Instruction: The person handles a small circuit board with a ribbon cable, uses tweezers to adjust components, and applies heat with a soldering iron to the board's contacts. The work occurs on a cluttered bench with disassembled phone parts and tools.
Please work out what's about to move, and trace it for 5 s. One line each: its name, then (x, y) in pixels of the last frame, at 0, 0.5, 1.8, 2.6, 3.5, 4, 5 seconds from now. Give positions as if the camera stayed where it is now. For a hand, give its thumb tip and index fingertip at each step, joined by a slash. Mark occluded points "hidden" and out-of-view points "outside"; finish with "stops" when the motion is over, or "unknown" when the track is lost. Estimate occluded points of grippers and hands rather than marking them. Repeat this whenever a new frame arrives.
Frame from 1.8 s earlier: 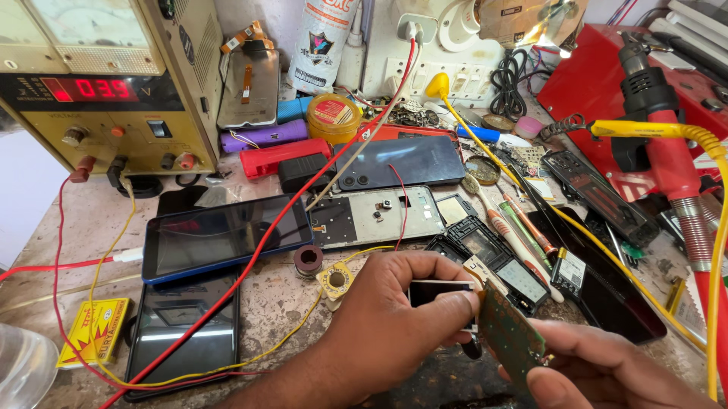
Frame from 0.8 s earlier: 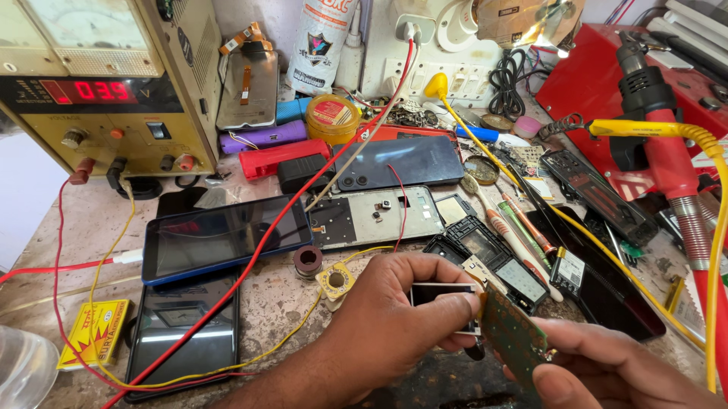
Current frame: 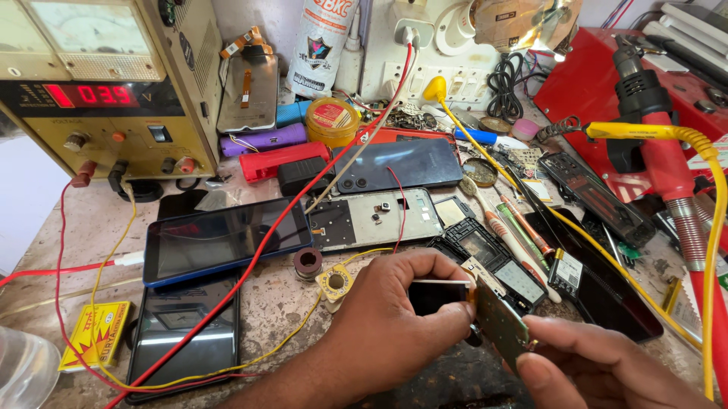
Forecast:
small LCD module with orange ribbon cable: (439, 298) (437, 296) (432, 285) (425, 285) (426, 288) (427, 290) (490, 312)
green circuit board: (500, 325) (502, 322) (485, 315) (486, 325) (489, 329) (491, 329) hidden
left hand: (473, 313)/(469, 300) (464, 317)/(462, 296) (461, 292)/(454, 275) (459, 288)/(464, 287) (461, 287)/(467, 291) (463, 290)/(466, 293) (476, 324)/(484, 304)
right hand: (535, 359)/(543, 330) (542, 344)/(544, 307) (509, 367)/(506, 312) (511, 367)/(513, 315) (515, 369)/(512, 318) (519, 366)/(518, 317) (516, 351)/(515, 312)

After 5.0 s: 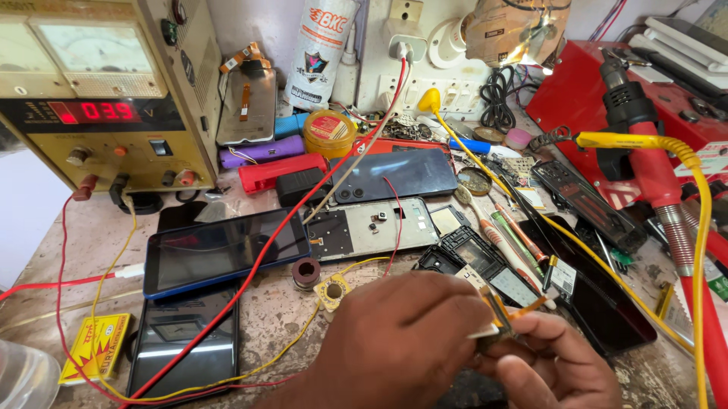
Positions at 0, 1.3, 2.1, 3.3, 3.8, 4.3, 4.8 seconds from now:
small LCD module with orange ribbon cable: (487, 323) (503, 324) (477, 317) (447, 357) (431, 362) (423, 361) (423, 361)
yellowish square solder wire spool: (332, 292) (332, 292) (332, 292) (332, 292) (332, 292) (332, 292) (358, 279)
left hand: (472, 335)/(479, 315) (489, 353)/(498, 326) (485, 350)/(489, 292) (424, 378)/(454, 332) (401, 375)/(440, 345) (342, 216)/(354, 196) (368, 305)/(373, 267)
right hand: (514, 361)/(512, 322) (521, 361)/(527, 330) (534, 354)/(522, 308) (549, 326)/(548, 308) (471, 361)/(469, 327) (466, 354)/(459, 324) (492, 336)/(495, 309)

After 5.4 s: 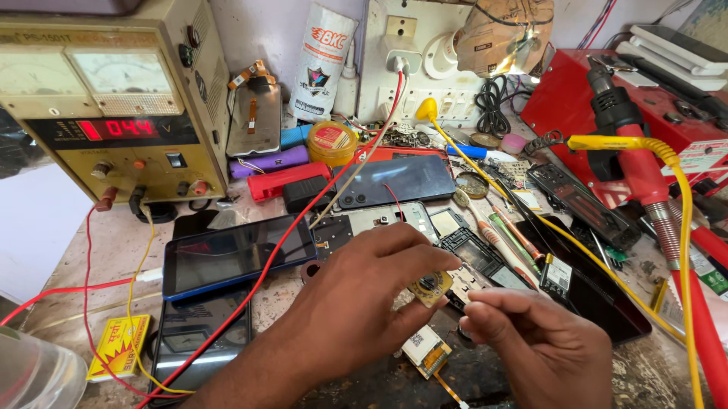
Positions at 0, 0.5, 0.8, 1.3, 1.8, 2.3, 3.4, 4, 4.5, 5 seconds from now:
small LCD module with orange ribbon cable: (423, 348) (423, 348) (423, 348) (425, 361) (439, 316) (439, 316) (438, 311) (439, 320) stops
yellowish square solder wire spool: (430, 285) (426, 318) (387, 273) (375, 259) (371, 291) (374, 308) (387, 314) (357, 311) (357, 293) (378, 334)
yellow soldering iron: (587, 142) (587, 142) (587, 142) (587, 142) (587, 142) (578, 133) (457, 269) (599, 279) (562, 173) (532, 179)
left hand: (432, 312)/(449, 262) (446, 329)/(463, 300) (421, 270)/(423, 263) (414, 255)/(407, 250) (406, 294)/(397, 288) (393, 319)/(390, 315) (414, 329)/(414, 312) (374, 327)/(375, 322) (387, 311)/(384, 305) (387, 350)/(390, 347)
right hand: (479, 313)/(480, 296) (479, 316)/(477, 307) (464, 319)/(460, 294) (455, 372)/(404, 342) (483, 270)/(495, 230) (569, 119)/(573, 123) (443, 323)/(464, 315) (591, 280)/(587, 264) (557, 167)/(569, 158) (522, 180)/(531, 173)

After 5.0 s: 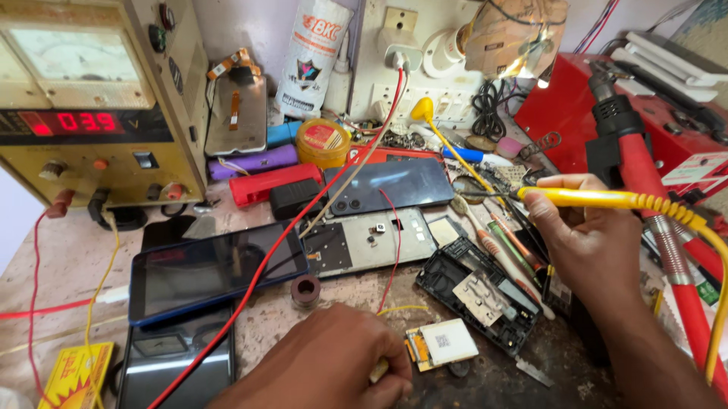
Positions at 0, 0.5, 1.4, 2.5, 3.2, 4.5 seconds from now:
yellow soldering iron: (548, 197) (642, 375) (593, 400) (552, 397) (518, 394) (562, 394)
left hand: (389, 388)/(392, 383) (389, 404)/(392, 400) (383, 401)/(391, 403) (375, 398)/(384, 404) (369, 405)/(383, 400) (370, 392)/(389, 392)
right hand: (531, 195)/(540, 187) (652, 360)/(645, 336) (625, 385)/(615, 370) (570, 380)/(569, 357) (547, 373)/(551, 355) (583, 374)/(586, 354)

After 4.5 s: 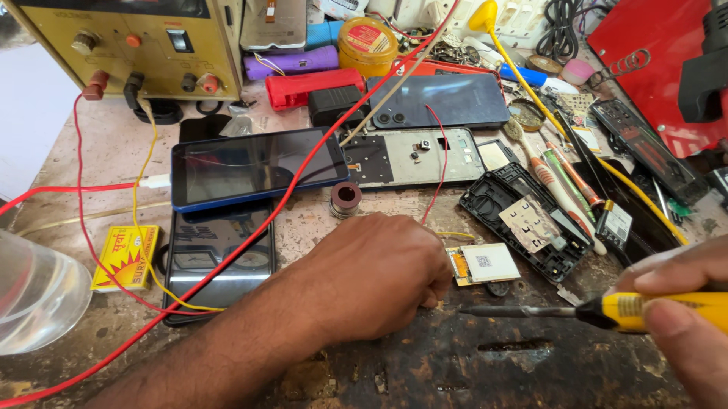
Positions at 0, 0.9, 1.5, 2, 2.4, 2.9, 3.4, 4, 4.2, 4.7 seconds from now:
yellowish square solder wire spool: hidden hidden hidden hidden (427, 265) (441, 269) (449, 271) (445, 261) (446, 260) (439, 257)
yellow soldering iron: (631, 311) (605, 307) (599, 307) (604, 314) (709, 319) (607, 272) (582, 255) (585, 253) (590, 241) (580, 227)
left hand: (409, 294)/(428, 296) (406, 299)/(426, 301) (408, 297)/(427, 299) (407, 297)/(427, 298) (430, 280)/(442, 280) (485, 295)/(474, 293) (482, 286)/(493, 280) (483, 275)/(481, 270) (493, 284)/(489, 260) (459, 265)/(464, 254)
right hand: (643, 299)/(649, 282) (619, 299)/(631, 285) (614, 299)/(622, 278) (620, 306)/(628, 287) (617, 313)/(636, 289) (526, 323)/(580, 298) (523, 290)/(573, 277) (508, 294)/(557, 269) (509, 283)/(568, 258) (513, 280)/(557, 244)

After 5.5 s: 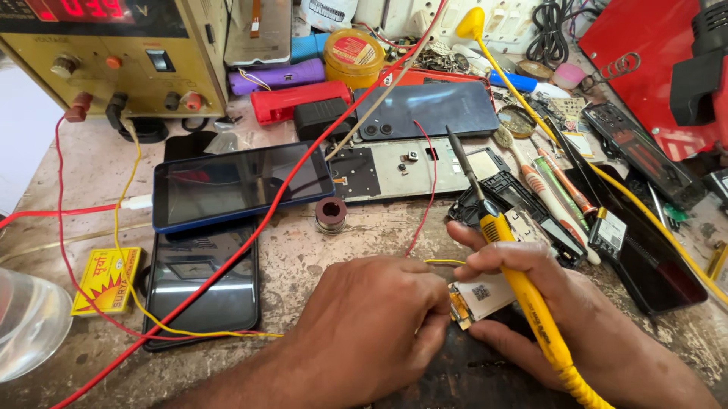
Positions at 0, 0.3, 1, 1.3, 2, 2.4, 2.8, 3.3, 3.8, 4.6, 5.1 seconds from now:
small LCD module with orange ribbon cable: (480, 297) (481, 289) (472, 278) (476, 283) (480, 282) (472, 277) stops
yellow soldering iron: (498, 234) (518, 247) (518, 253) (528, 252) (530, 274) (505, 273) (506, 270) (525, 271) (604, 295) (627, 354) (615, 358)
left hand: (434, 325)/(428, 323) (447, 315)/(443, 305) (459, 314)/(458, 302) (443, 313)/(444, 304) (441, 330)/(442, 315) (446, 323)/(442, 310) (455, 326)/(440, 311) (446, 320)/(433, 314) (443, 322)/(435, 310) (443, 325)/(434, 308) (441, 320)/(432, 307)
right hand: (479, 332)/(477, 262) (474, 330)/(507, 279) (485, 312)/(515, 290) (492, 308)/(520, 280) (486, 324)/(508, 294) (472, 327)/(493, 298) (474, 325)/(494, 290) (480, 316)/(507, 285) (581, 319)/(607, 277) (655, 325)/(651, 302) (677, 323)/(661, 312)

